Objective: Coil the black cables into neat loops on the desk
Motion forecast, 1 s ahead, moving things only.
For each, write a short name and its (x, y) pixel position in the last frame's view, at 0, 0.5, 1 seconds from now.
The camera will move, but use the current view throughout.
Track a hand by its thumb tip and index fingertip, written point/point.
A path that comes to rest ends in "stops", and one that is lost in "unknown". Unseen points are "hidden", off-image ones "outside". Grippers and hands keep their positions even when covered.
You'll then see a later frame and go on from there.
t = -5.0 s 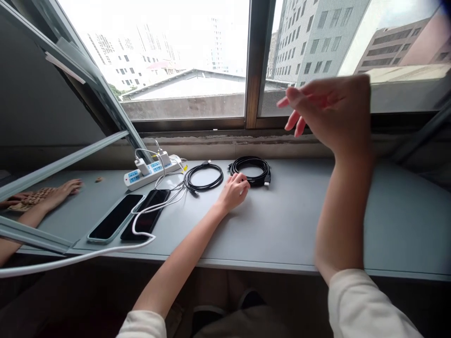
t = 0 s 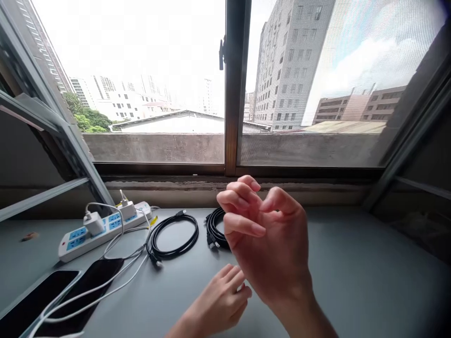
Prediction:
left hand: (245, 295)/(248, 297) (233, 279)/(242, 284) (205, 244)/(213, 250)
right hand: (263, 211)/(261, 197) (266, 173)/(267, 179) (259, 165)/(273, 186)

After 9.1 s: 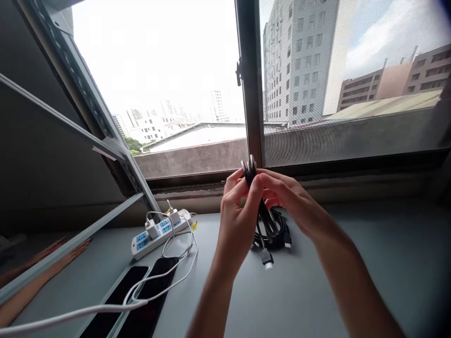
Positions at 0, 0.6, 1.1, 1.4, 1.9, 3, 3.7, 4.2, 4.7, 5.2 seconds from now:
thin coil of black HDMI cable: (258, 202) (244, 199) (254, 199) (247, 191) (242, 200) (251, 195) (238, 192) (233, 184) (255, 178) (252, 186)
left hand: (258, 179)/(270, 179) (260, 180)/(264, 181) (202, 194)/(201, 174) (192, 183)/(196, 169) (251, 179)/(231, 160) (249, 180)/(238, 165) (239, 177)/(226, 162) (223, 175)/(224, 160) (213, 180)/(214, 160) (205, 168)/(217, 170)
right hand: (257, 178)/(240, 175) (270, 176)/(261, 168) (293, 159)/(287, 151) (287, 164)/(279, 157) (245, 216)/(244, 193) (262, 172)/(254, 167) (253, 186)/(253, 175) (260, 170)/(256, 179) (321, 146)/(298, 146) (296, 164)/(285, 158)

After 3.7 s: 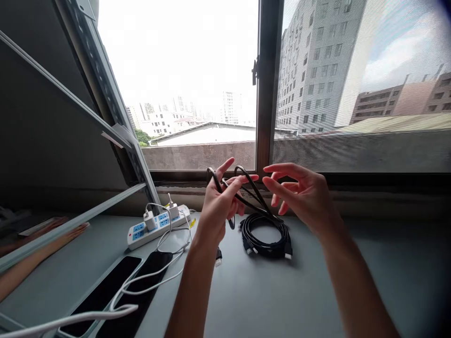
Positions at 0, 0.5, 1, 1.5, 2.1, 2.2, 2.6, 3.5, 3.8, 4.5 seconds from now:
thin coil of black HDMI cable: (243, 192) (238, 183) (263, 179) (259, 187) (252, 224) (252, 231) (219, 229) (192, 234) (192, 215) (247, 187)
left hand: (246, 177)/(233, 159) (229, 172)/(231, 157) (218, 176)/(221, 156) (211, 163)/(223, 167) (254, 172)/(247, 166) (258, 174)/(249, 163) (224, 170)/(222, 150) (179, 161)/(181, 142) (180, 168)/(180, 153) (154, 165)/(159, 203)
right hand: (262, 187)/(261, 176) (271, 171)/(264, 181) (343, 151)/(315, 149) (312, 169)/(298, 162) (261, 208)/(253, 221) (251, 219)/(249, 237) (232, 237)/(236, 262) (193, 299)/(198, 306) (237, 184)/(234, 191) (329, 167)/(336, 174)

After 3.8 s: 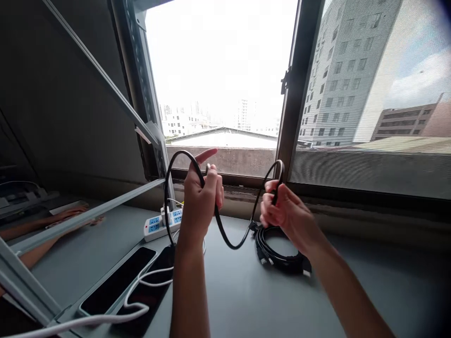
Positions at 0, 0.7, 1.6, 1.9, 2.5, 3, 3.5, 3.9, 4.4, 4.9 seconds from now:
thin coil of black HDMI cable: (225, 211) (285, 190) (269, 197) (263, 199) (301, 202) (274, 196) (331, 194) (319, 195) (319, 210) (333, 184)
left hand: (219, 165)/(218, 151) (194, 159)/(195, 196) (300, 198)/(273, 230) (319, 240)/(283, 255) (277, 189)/(276, 172) (247, 171)/(242, 195) (292, 189)/(290, 201) (295, 183)/(293, 197) (289, 187)/(288, 204) (306, 197)/(314, 213)
right hand: (275, 186)/(266, 194) (377, 180)/(385, 188) (284, 189)/(273, 185) (271, 200)/(271, 193) (323, 198)/(317, 195) (286, 187)/(302, 205) (368, 182)/(410, 218) (360, 181)/(372, 207) (344, 184)/(360, 205) (390, 185)/(411, 211)

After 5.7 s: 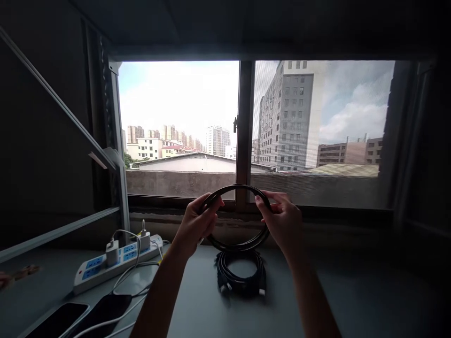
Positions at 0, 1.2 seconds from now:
left hand: (225, 200)/(222, 208) (214, 192)/(204, 216)
right hand: (258, 197)/(258, 196) (247, 205)/(243, 193)

